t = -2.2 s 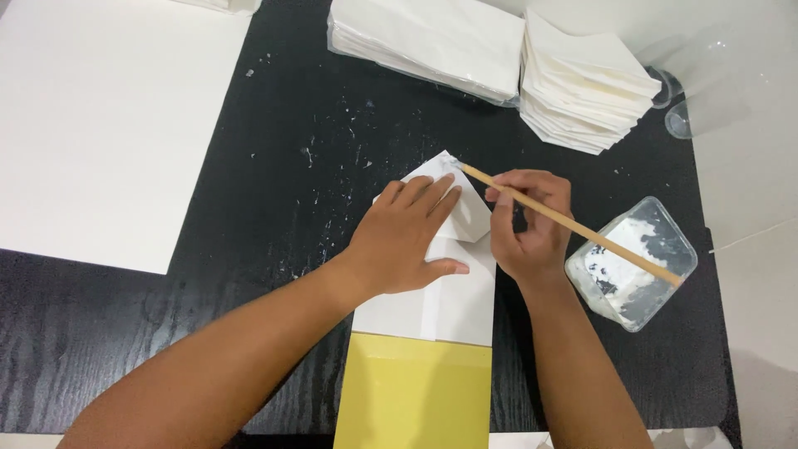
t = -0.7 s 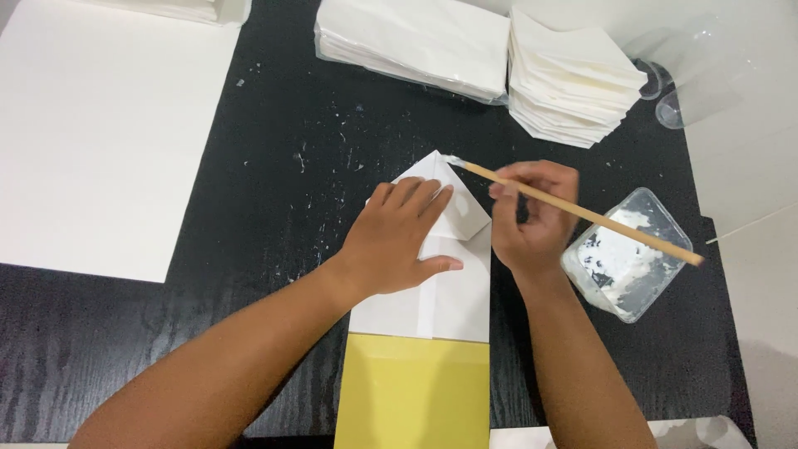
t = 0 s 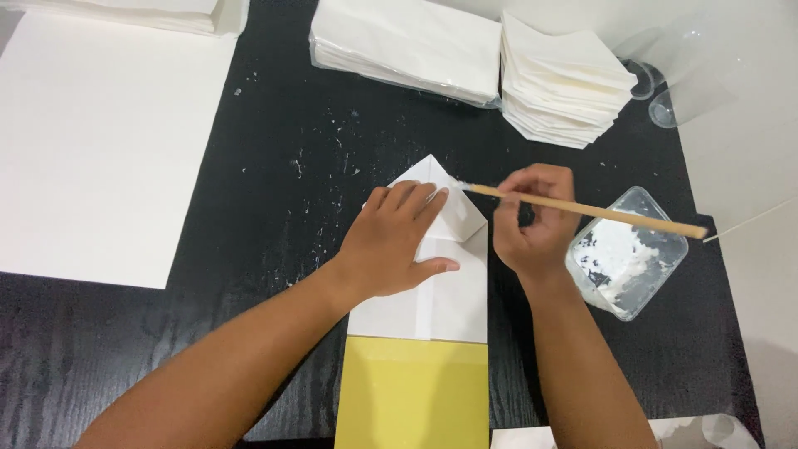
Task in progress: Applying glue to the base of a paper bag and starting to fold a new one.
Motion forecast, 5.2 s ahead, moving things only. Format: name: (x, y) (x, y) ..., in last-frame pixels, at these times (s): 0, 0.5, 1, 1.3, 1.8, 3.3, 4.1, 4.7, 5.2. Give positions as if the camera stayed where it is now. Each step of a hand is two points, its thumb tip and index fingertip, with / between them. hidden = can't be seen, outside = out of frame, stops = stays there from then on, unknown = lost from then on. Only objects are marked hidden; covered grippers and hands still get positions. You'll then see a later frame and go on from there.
wooden glue brush: (580, 208) (573, 204) (571, 182) (625, 194) outside (718, 238) stops
white paper bag: (423, 262) (423, 262) (425, 262) (424, 261) (439, 268) (424, 260) (421, 255) (422, 262) (422, 264)
left hand: (454, 265)/(443, 197) (454, 263)/(444, 197) (450, 258)/(444, 204) (448, 257)/(444, 205) (447, 267)/(463, 208) (423, 223)/(405, 173) (430, 219)/(430, 172) (421, 228)/(424, 182) (418, 232)/(423, 191)
right hand: (512, 189)/(518, 179) (506, 184)/(516, 175) (510, 170)/(521, 165) (553, 177)/(564, 167) outside (448, 206)/(469, 185) (431, 206)/(454, 184) (434, 192)/(442, 191) (446, 209)/(442, 197)

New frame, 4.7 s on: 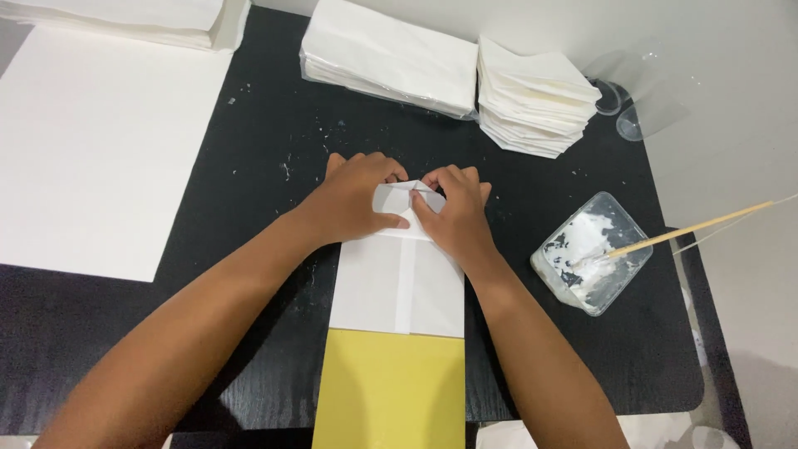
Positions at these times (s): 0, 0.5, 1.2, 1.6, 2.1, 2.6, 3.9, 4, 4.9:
left hand: (400, 226)/(404, 184) (398, 230)/(402, 192) (406, 233)/(402, 221) (401, 231)/(393, 213) (398, 230)/(395, 216) (399, 230)/(394, 209) (396, 232)/(391, 216) (396, 228)/(384, 196) (399, 228)/(381, 196)
right hand: (415, 195)/(422, 193) (425, 209)/(421, 198) (433, 228)/(416, 225) (435, 224)/(416, 218) (430, 235)/(409, 228) (443, 218)/(429, 209) (439, 225)/(421, 220) (432, 232)/(407, 224) (450, 220)/(431, 212)

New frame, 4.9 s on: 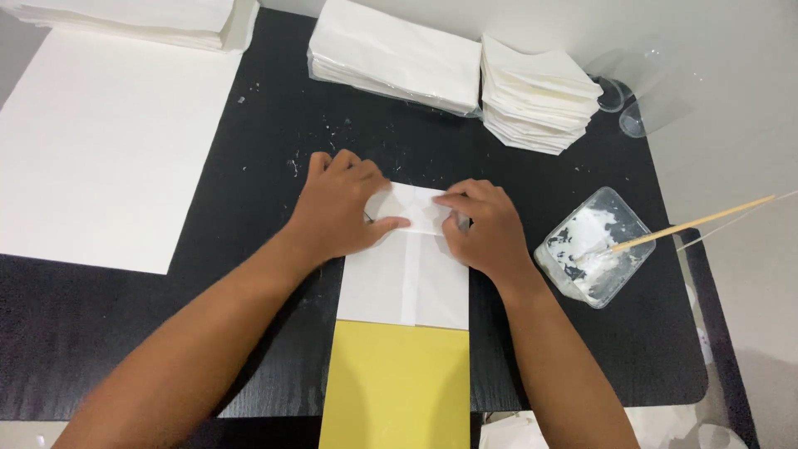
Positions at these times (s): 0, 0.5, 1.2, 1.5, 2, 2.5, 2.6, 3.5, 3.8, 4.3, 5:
white paper bag: (405, 253) (405, 253) (423, 289) (481, 208) (438, 130) (442, 128) (452, 128) (616, 86) (581, 49) (547, 67) (547, 70)
yellow cardboard template: (401, 339) (401, 339) (395, 382) (392, 266) (343, 104) (347, 100) (348, 100) (257, 268) (324, 277) (331, 271) (362, 264)
left hand: (404, 222)/(386, 191) (395, 221)/(395, 174) (428, 218)/(429, 182) (386, 169)/(414, 151) (304, 142)/(287, 115) (302, 137)/(302, 112) (291, 134)/(288, 108) (334, 304)/(297, 256) (405, 323)/(369, 271) (399, 320)/(359, 278) (437, 338)/(396, 287)
right hand: (453, 214)/(435, 206) (431, 227)/(427, 184) (443, 222)/(436, 220) (582, 168)/(564, 171) (537, 167)/(531, 176) (542, 171)/(525, 184) (557, 168)/(542, 183) (656, 162)/(663, 138) (576, 84)/(608, 54) (551, 75)/(567, 75) (409, 213)/(436, 164)

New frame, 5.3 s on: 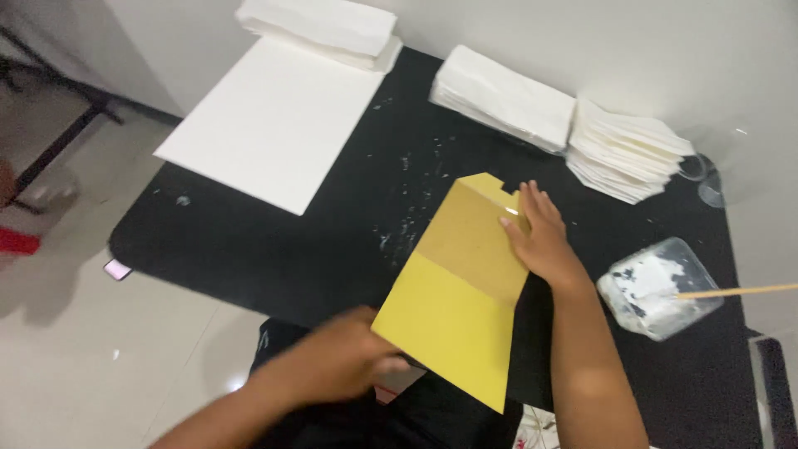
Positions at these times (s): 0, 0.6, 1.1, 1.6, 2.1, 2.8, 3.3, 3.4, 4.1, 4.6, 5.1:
white paper sheet: (277, 118) (277, 118) (279, 117) (281, 115) (268, 95) (272, 98) (268, 88) (263, 82) (167, 86) (343, 175) (474, 247)
left hand: (404, 362)/(414, 340) (247, 147)/(220, 96) (206, 114)/(195, 103) (190, 89)/(192, 109) (181, 86)/(202, 47) (201, 134)/(215, 118) (200, 92)/(201, 81) (200, 84)/(201, 73) (161, 47)/(169, 37) (350, 125)/(290, 39) (381, 201)/(386, 192)
right hand: (505, 217)/(522, 185) (501, 213)/(524, 182) (498, 209)/(523, 177) (498, 210)/(523, 178) (424, 160)/(429, 116) (346, 58)/(336, 50) (350, 55)/(339, 54) (350, 53)/(337, 46) (279, 107)/(268, 55) (434, 229)/(445, 208) (554, 310)/(571, 278)

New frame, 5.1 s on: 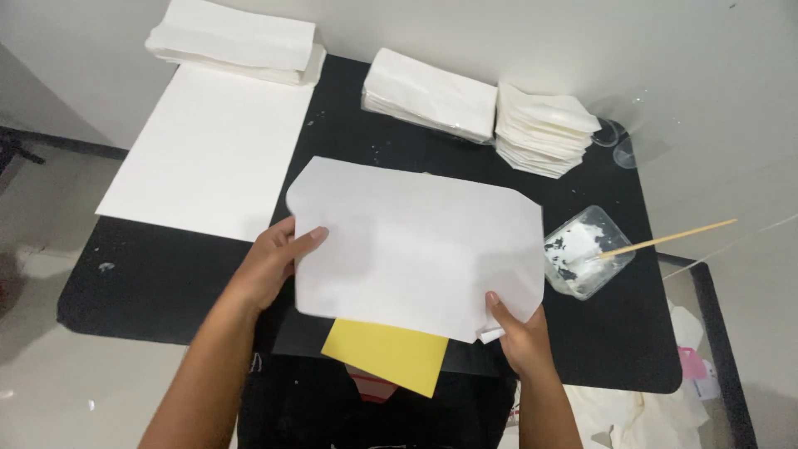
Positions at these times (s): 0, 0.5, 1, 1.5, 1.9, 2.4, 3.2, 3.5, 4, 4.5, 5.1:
yellow cardboard template: (394, 337) (394, 337) (394, 337) (394, 337) (394, 337) (394, 337) (394, 337) (394, 337) (394, 337) (410, 304) (384, 263)
white paper sheet: (418, 252) (432, 159) (423, 149) (412, 188) (403, 185) (412, 190) (424, 171) (425, 171) (490, 124) (509, 119) (465, 159)
left hand: (322, 232)/(328, 217) (350, 148)/(335, 95) (361, 149)/(349, 108) (368, 178)/(371, 146) (333, 186)/(337, 147) (346, 174)/(343, 146) (343, 148)/(342, 135) (341, 146)/(342, 130) (396, 164)/(398, 147) (421, 193)/(429, 188) (385, 142)/(389, 143)
right hand: (493, 297)/(506, 263) (535, 221)/(544, 190) (535, 177)/(527, 166) (487, 212)/(492, 189) (489, 210)/(481, 199) (486, 203)/(500, 192) (502, 191)/(511, 187) (510, 197)/(506, 200) (571, 185)/(563, 186) (577, 181)/(574, 183) (524, 181)/(530, 179)

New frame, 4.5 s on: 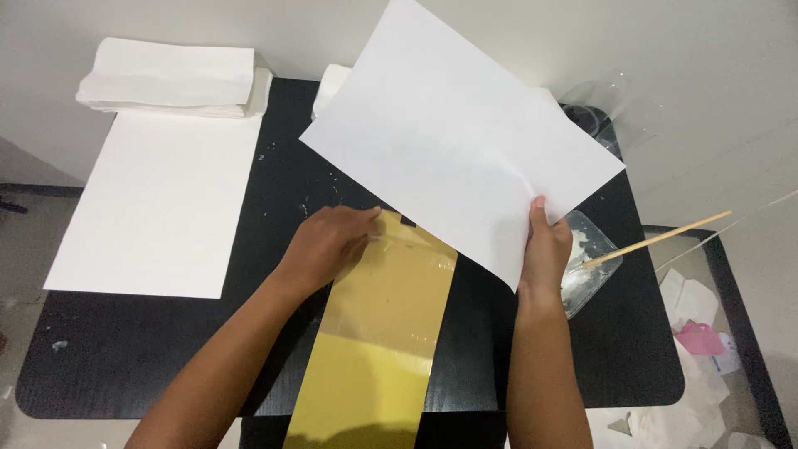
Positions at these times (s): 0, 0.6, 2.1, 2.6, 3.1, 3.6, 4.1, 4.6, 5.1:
yellow cardboard template: (375, 345) (331, 314) (375, 284) stops
white paper sheet: (455, 140) (413, 188) (368, 213) (368, 213) (368, 213) (368, 213) (368, 213) (368, 213) (349, 212)
left hand: (369, 231)/(377, 224) (314, 189)/(317, 190) (358, 186)/(357, 187) (357, 193)/(356, 193) (359, 193)/(356, 195) (359, 200)/(360, 173) (388, 230)/(386, 198) stops
right hand: (539, 198)/(539, 196) (482, 203)/(491, 197) (436, 223)/(441, 202) (435, 223)/(441, 201) (435, 222)/(441, 201) (436, 223)/(441, 200) (436, 223)/(452, 195) (452, 222)/(481, 201) (418, 218)/(425, 177)

